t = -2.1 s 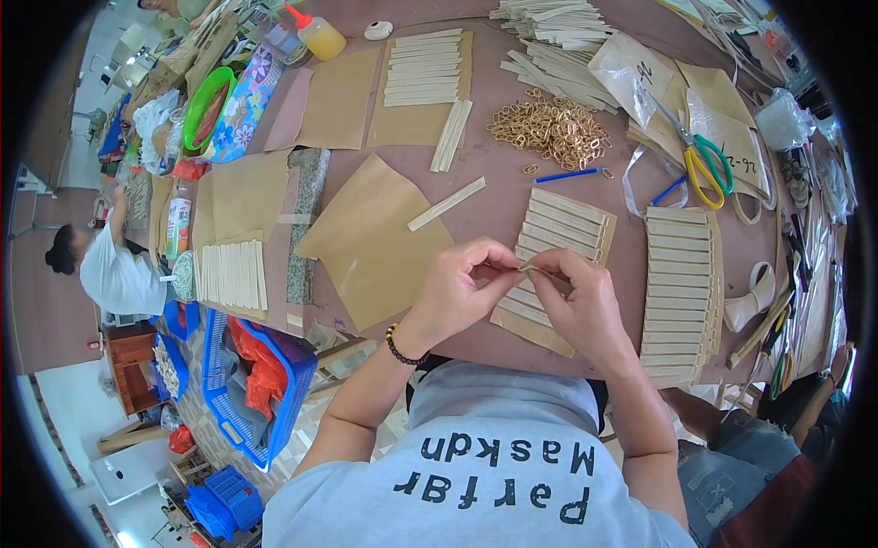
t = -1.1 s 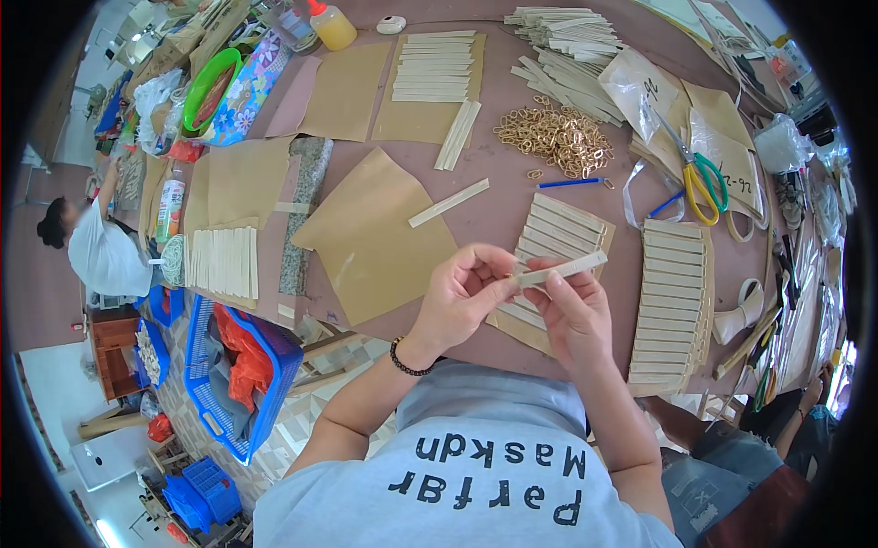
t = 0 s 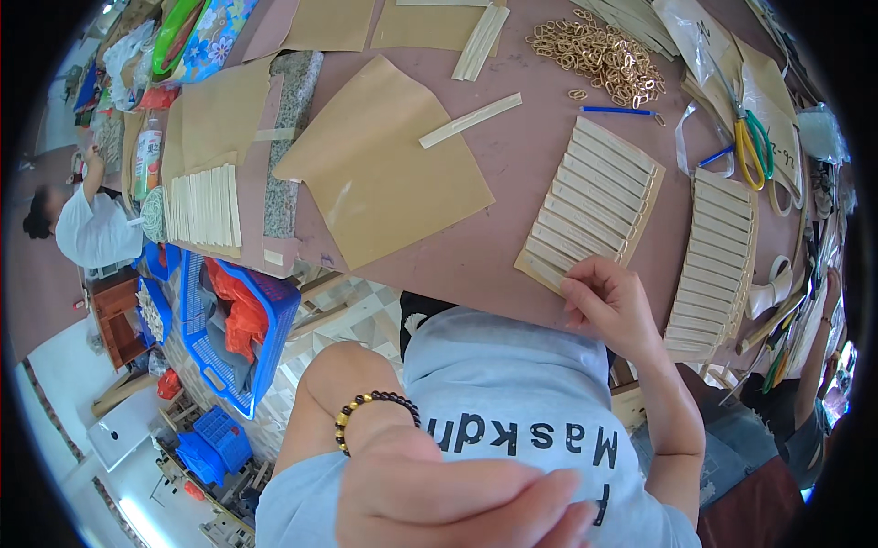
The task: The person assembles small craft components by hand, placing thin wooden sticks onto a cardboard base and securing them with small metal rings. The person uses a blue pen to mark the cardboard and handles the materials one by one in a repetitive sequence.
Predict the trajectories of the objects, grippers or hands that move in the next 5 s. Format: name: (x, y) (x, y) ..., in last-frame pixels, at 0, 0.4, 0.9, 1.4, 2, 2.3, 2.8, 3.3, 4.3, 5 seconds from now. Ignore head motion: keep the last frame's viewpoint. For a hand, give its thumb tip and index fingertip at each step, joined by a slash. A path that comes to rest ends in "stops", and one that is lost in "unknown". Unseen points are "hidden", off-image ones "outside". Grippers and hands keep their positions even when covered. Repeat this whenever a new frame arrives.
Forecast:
blue pen: (616, 110) (616, 110) (616, 110) (616, 110) (616, 110) (616, 110) (616, 110) (605, 110) (721, 225) (726, 242)
left hand: outside/(543, 546) (505, 345)/(524, 325) (512, 324)/(523, 285) (517, 323)/(530, 278) (529, 328)/(542, 279) (542, 333)/(558, 286) (548, 325)/(563, 283) (548, 322)/(564, 283) (586, 286)/(590, 252) (621, 249)/(620, 202)
right hand: (568, 286)/(566, 288) (558, 280)/(560, 287) (563, 284)/(563, 286) (588, 298)/(595, 297) (599, 305)/(611, 300) (606, 300)/(614, 294) (645, 211)/(649, 200) (618, 123)/(616, 109) (717, 216)/(699, 199) (725, 236)/(707, 215)

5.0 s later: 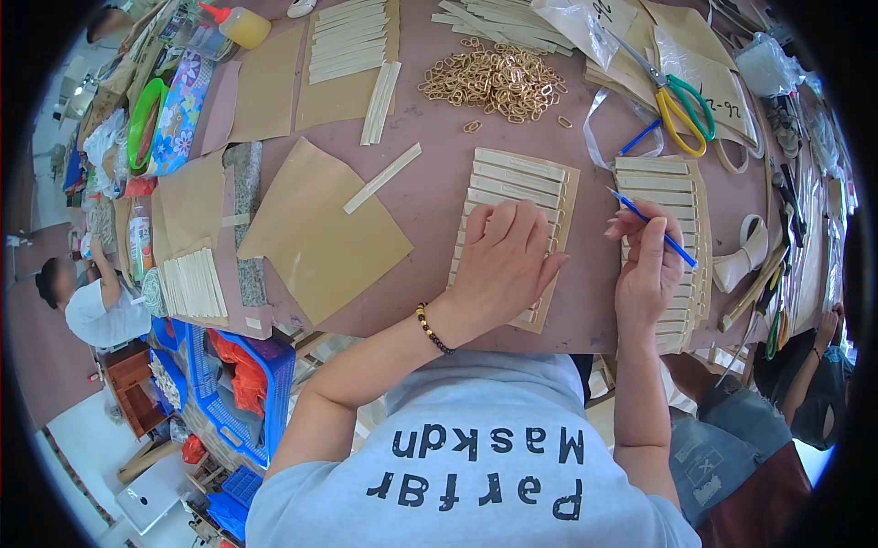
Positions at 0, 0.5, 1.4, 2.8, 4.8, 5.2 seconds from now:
cardboard panel covered with strips: (516, 236) (517, 237) (501, 222) (649, 265) stops
blue pen: (653, 227) (636, 245) (578, 345) (577, 331) (555, 198) (580, 26)
left hand: (556, 261)/(543, 216) (557, 244)/(543, 217) (529, 297)/(539, 251) (525, 296)/(540, 250) (391, 292)/(391, 262) (358, 308)/(359, 292)
right hand: (657, 221)/(633, 205) (630, 230)/(616, 222) (552, 327)/(555, 323) (552, 312)/(557, 314) (541, 194)/(531, 173) (567, 35)/(574, 8)

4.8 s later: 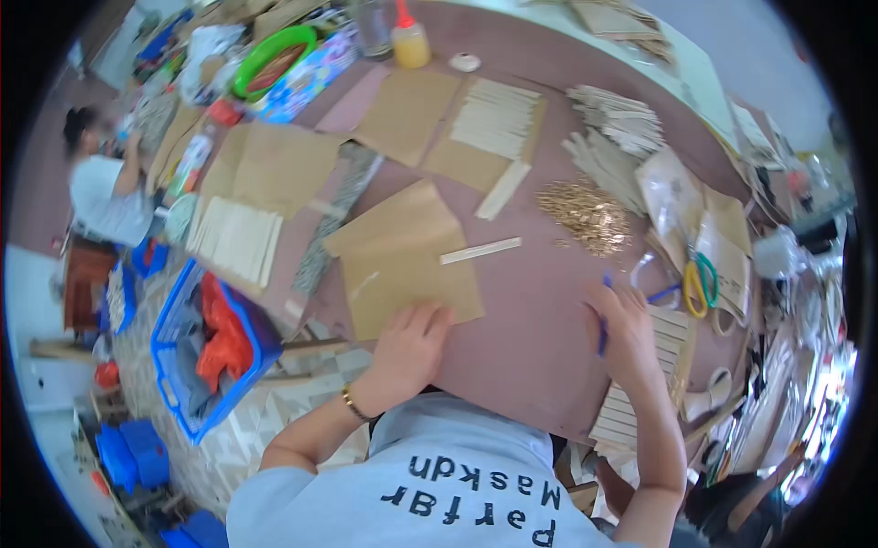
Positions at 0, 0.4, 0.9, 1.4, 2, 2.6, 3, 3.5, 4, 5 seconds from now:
blue pen: (605, 315) (652, 193) (698, 268) (571, 334) (557, 339) (537, 341) (520, 331) (537, 328) (543, 343) (474, 403)
plain brown cardboard panel: (668, 192) (666, 182) (658, 217) (556, 282) (546, 310) (508, 271) (518, 290) (522, 289) (528, 296) (145, 323)
clear plastic film with black numbers: (665, 189) (666, 182) (640, 210) (568, 278) (506, 348) (504, 319) (497, 325) (496, 321) (490, 333) (319, 379)
left hand: (438, 341)/(452, 317) (402, 342)/(411, 330) (543, 352)/(554, 306) (532, 339)/(530, 284) (475, 301)/(477, 295) (437, 240)/(450, 233) (477, 252)/(480, 231) (484, 255)/(486, 240) (473, 234)/(472, 234) (97, 207)/(95, 197)
right hand: (591, 309)/(591, 293) (640, 195)/(654, 176) (678, 230)/(680, 236) (539, 317)/(533, 303) (530, 320)/(536, 314) (521, 323)/(525, 316) (499, 319)/(506, 316) (512, 310)/(523, 306) (521, 322)/(530, 320) (444, 390)/(451, 385)

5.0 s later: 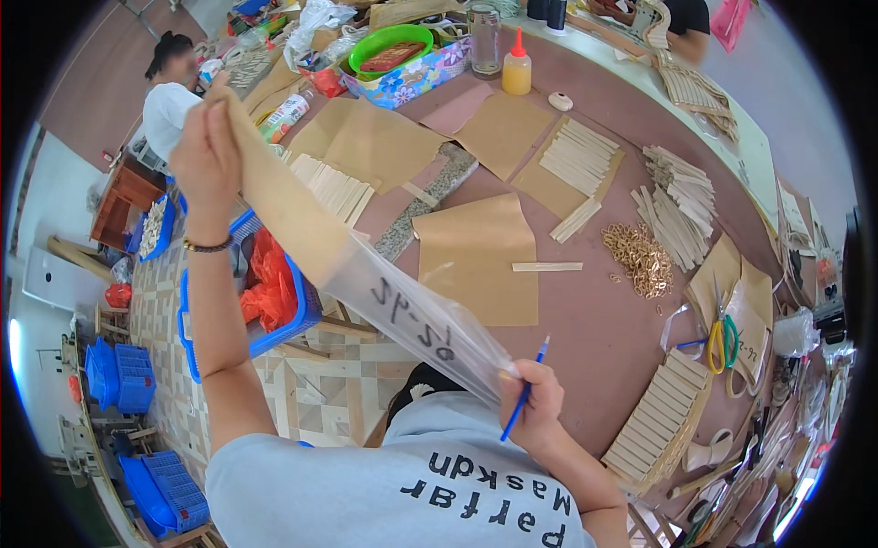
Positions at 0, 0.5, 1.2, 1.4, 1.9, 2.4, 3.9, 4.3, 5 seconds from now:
blue pen: (525, 390) (485, 394) (585, 454) (588, 439) (621, 405) (635, 351) (685, 317) (698, 298) (698, 298)
plain brown cardboard panel: (285, 199) (242, 121) (531, 403) (551, 378) (556, 370) (559, 367) stops
clear plastic film with black numbers: (416, 321) (428, 308) hidden hidden hidden hidden hidden hidden hidden
thin beige strip: (547, 267) (547, 267) (547, 267) (547, 267) (547, 267) (547, 267) (547, 267) (547, 267) (592, 302)
left hand: (219, 101)/(218, 92) (132, 122)/(131, 105) (568, 382)/(561, 350) (600, 344)/(586, 320) (604, 345)/(604, 316) (605, 342)/(604, 324) (537, 416)/(561, 379) (540, 403)/(556, 378) (577, 252)/(578, 244)
right hand: (501, 374)/(511, 369) (446, 393)/(449, 381) (531, 422)/(569, 394) (555, 412)/(582, 393) (605, 394)/(617, 381) (624, 347)/(632, 332) (676, 331)/(681, 321) (658, 292)/(672, 275) (552, 296)/(549, 281)

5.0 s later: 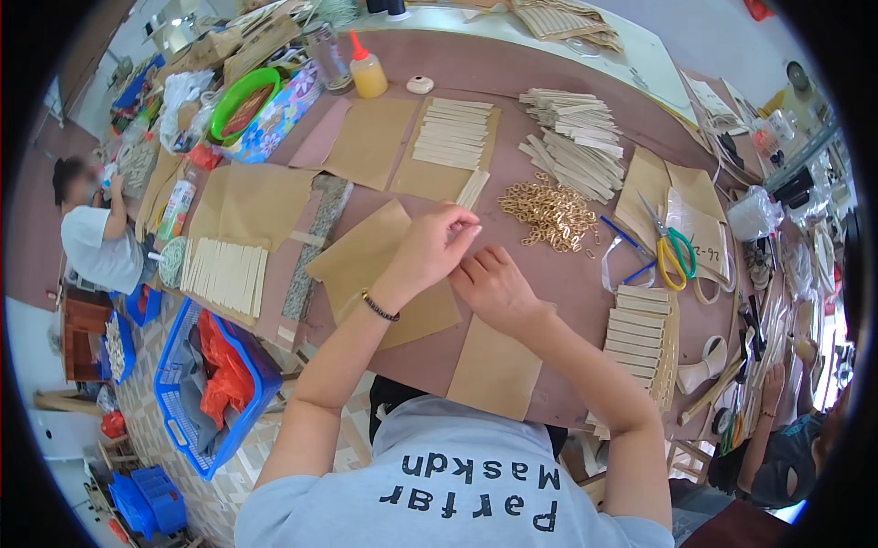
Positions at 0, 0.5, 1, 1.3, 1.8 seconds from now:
thin beige strip: (509, 278) (552, 293) (511, 286) (502, 292) (515, 309)
small gold metal ring: (527, 241) (529, 243) (488, 272) (482, 280) (501, 294)
left hand: (477, 232)/(475, 224) (528, 251)/(520, 245) (485, 280)/(482, 276) (475, 288)/(471, 284) (491, 306)/(493, 300)
right hand: (469, 285)/(461, 271) (561, 295)/(559, 276) (520, 301)/(522, 292) (510, 311)/(514, 302) (515, 321)/(521, 316)

